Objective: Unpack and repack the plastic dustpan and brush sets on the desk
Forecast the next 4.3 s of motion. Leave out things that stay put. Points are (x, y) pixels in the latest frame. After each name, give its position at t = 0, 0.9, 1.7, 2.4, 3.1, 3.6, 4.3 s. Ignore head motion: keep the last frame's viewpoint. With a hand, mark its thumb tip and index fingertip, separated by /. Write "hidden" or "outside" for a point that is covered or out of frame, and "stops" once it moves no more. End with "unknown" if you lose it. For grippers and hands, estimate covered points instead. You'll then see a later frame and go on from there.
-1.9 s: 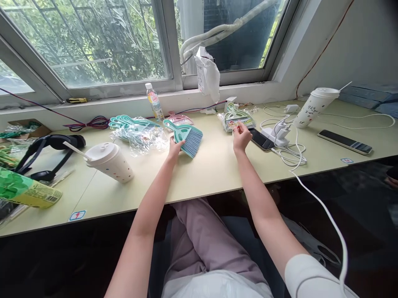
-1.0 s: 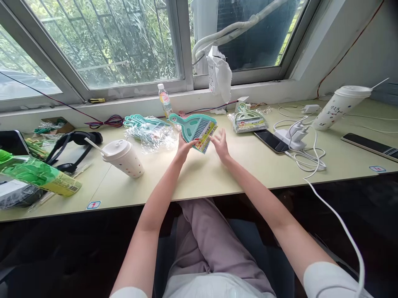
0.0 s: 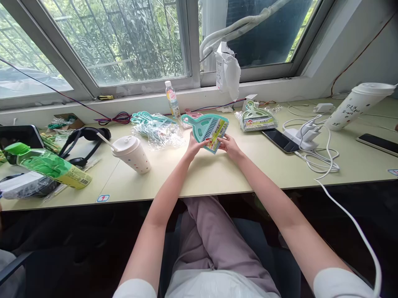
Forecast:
teal dustpan and brush set: (209, 131) (218, 130) (222, 128) (224, 129) (209, 134) (208, 135) (211, 129)
colorful paper label card: (217, 135) (225, 131) (228, 130) (230, 131) (216, 135) (215, 137) (217, 132)
clear plastic packaging bag: (164, 134) (164, 134) (211, 142) (196, 136) (187, 120) (190, 121) (190, 123)
left hand: (211, 140)/(200, 129) (185, 136)/(188, 139) (200, 139)/(204, 137) (191, 143)/(197, 139) (184, 135)/(188, 126) (189, 134)/(193, 126) (195, 132)/(194, 128)
right hand: (216, 138)/(217, 135) (224, 136)/(225, 133) (228, 135)/(230, 132) (229, 135)/(230, 133) (218, 139)/(220, 135) stops

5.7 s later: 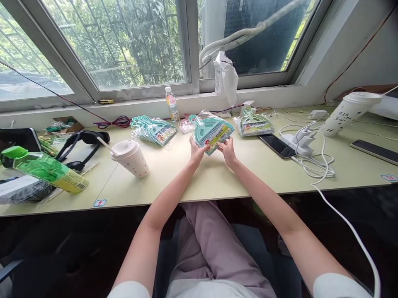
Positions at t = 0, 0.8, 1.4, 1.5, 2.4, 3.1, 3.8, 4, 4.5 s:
teal dustpan and brush set: (211, 132) (211, 146) (210, 148) (210, 148) (213, 146) (212, 146) (211, 150) stops
colorful paper label card: (217, 137) (217, 150) (217, 152) (217, 151) (219, 149) (218, 150) stops
clear plastic packaging bag: (204, 125) (197, 146) (198, 147) (198, 148) (199, 146) (199, 146) (199, 151) stops
left hand: (212, 144)/(196, 133) (215, 144)/(210, 130) (207, 149)/(212, 151) (207, 151)/(212, 152) (210, 151)/(212, 152) (216, 154)/(212, 155) (216, 151)/(216, 149) (219, 151)/(220, 141) (215, 151)/(217, 143)
right hand: (217, 141)/(223, 137) (214, 143)/(217, 142) (210, 147)/(215, 144) (210, 147)/(215, 144) (213, 145)/(218, 141) (213, 145)/(217, 142) stops

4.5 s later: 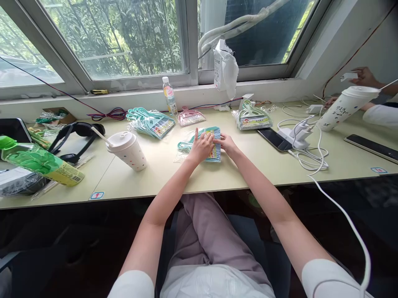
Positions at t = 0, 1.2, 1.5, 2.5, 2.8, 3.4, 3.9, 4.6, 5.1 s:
teal dustpan and brush set: (207, 142) (211, 127) (216, 124) (209, 120) (210, 121) (208, 126) (210, 128) (205, 128) (214, 127)
colorful paper label card: (215, 147) (215, 132) (221, 129) (213, 124) (213, 125) (211, 129) (213, 131) (209, 131) (217, 131)
clear plastic packaging bag: (197, 143) (209, 121) (214, 119) (208, 116) (209, 117) (205, 123) (206, 125) (202, 125) (211, 125)
left hand: (213, 144)/(215, 136) (209, 132)/(207, 130) (219, 139)/(221, 135) (205, 133)/(203, 129) (207, 134)/(205, 129) (203, 136)/(204, 130) (204, 137)/(205, 133) (200, 137)/(201, 132) (205, 137)/(207, 134)
right hand: (210, 140)/(213, 136) (219, 131)/(224, 130) (224, 128)/(229, 126) (222, 128)/(222, 125) (217, 131)/(222, 128) (214, 134)/(217, 132) (214, 135)/(216, 136) (215, 138)/(218, 136) (230, 128)/(228, 130)

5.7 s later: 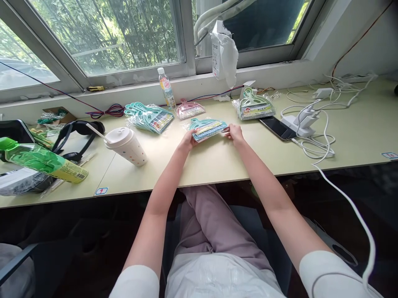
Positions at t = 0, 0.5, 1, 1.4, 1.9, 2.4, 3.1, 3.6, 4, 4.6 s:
left hand: (199, 131)/(200, 127) (200, 132)/(200, 130) (204, 141)/(206, 132) (206, 138)/(207, 132) (200, 138)/(189, 124) (193, 137)/(195, 136) (195, 134)/(195, 135) (195, 133)/(195, 133) (198, 138)/(199, 132) (198, 139)/(199, 129)
right hand: (228, 126)/(225, 128) (211, 138)/(209, 126) (211, 136)/(209, 130) (211, 133)/(210, 130) (214, 132)/(212, 131) (210, 134)/(210, 136) (211, 136)/(208, 134) (210, 137)/(208, 132) (212, 136)/(209, 132) (231, 130)/(221, 121)

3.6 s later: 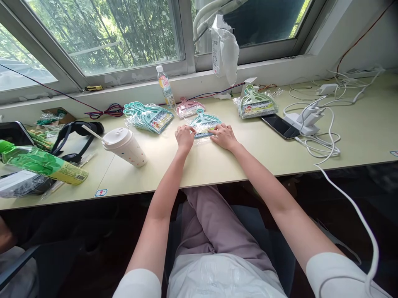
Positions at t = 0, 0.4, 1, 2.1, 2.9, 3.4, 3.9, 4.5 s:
teal dustpan and brush set: (205, 126) (205, 124) (209, 123) (217, 123) (214, 123) (211, 127) (210, 121) (209, 118)
colorful paper label card: (205, 129) (206, 128) (211, 126) (218, 127) (214, 127) (211, 133) (211, 130) (210, 128)
clear plastic packaging bag: (205, 124) (205, 122) (207, 122) (217, 121) (213, 121) (210, 126) (210, 120) (209, 116)
left hand: (195, 132)/(195, 133) (199, 137)/(199, 131) (198, 139)/(200, 128) (210, 135)/(212, 130) (204, 127)/(205, 129) (201, 134)/(198, 128) (199, 125)/(198, 126) (196, 127)/(194, 130)
right hand: (211, 136)/(208, 131) (213, 135)/(210, 131) (232, 128)/(221, 120) (234, 117)/(232, 120) (227, 124)/(222, 127) (223, 130)/(224, 130) (225, 129)/(224, 118) (217, 131)/(221, 122)

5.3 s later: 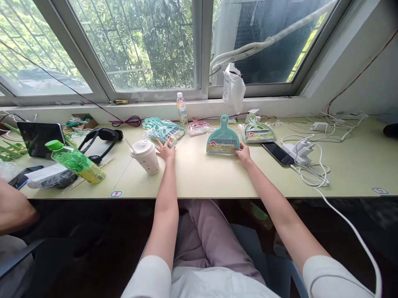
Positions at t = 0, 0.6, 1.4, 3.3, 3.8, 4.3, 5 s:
teal dustpan and brush set: (223, 140) (202, 137) (171, 133) (178, 129) stops
colorful paper label card: (222, 147) (202, 144) (174, 138) (181, 134) stops
clear plastic packaging bag: (223, 138) (202, 135) (170, 132) (177, 128) stops
bagged pink dustpan and brush set: (200, 127) (200, 127) (200, 127) (201, 129) (208, 134) (215, 136) (213, 145)
left hand: (173, 147)/(170, 141) (166, 141)/(168, 141) (172, 139)/(161, 136) unknown
right hand: (230, 148)/(234, 145) (211, 144)/(212, 140) (182, 134)/(183, 130) (209, 128)/(212, 123) (221, 132)/(221, 128) (229, 132)/(229, 130) (225, 140)/(225, 135)

